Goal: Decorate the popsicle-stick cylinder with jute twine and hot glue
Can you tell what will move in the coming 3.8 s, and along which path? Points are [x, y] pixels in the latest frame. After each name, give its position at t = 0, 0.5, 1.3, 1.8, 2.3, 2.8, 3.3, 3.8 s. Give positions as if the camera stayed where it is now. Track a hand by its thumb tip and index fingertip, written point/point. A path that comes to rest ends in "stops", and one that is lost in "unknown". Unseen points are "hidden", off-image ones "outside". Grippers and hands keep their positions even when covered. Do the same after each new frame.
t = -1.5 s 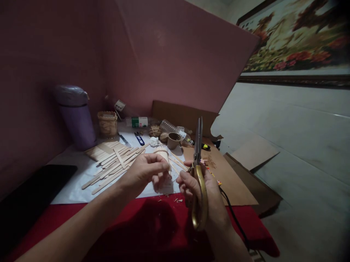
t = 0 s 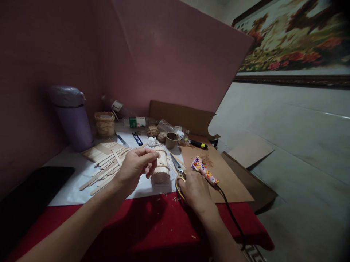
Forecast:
gold-handled scissors: [180, 173] [180, 184] stops
popsicle-stick cylinder with twine: [160, 167] [160, 167] [162, 162] stops
small cut popsicle-stick piece: [159, 156] [166, 157] [171, 157] [173, 157] [171, 159] [170, 162] [169, 165] [167, 164]
right hand: [184, 178]/[185, 177] [170, 156]/[164, 158] [172, 155]/[170, 157] [177, 151]/[177, 155] [173, 160]/[171, 158] [171, 162]/[169, 162] [170, 162]/[169, 163] [169, 163]/[168, 165]

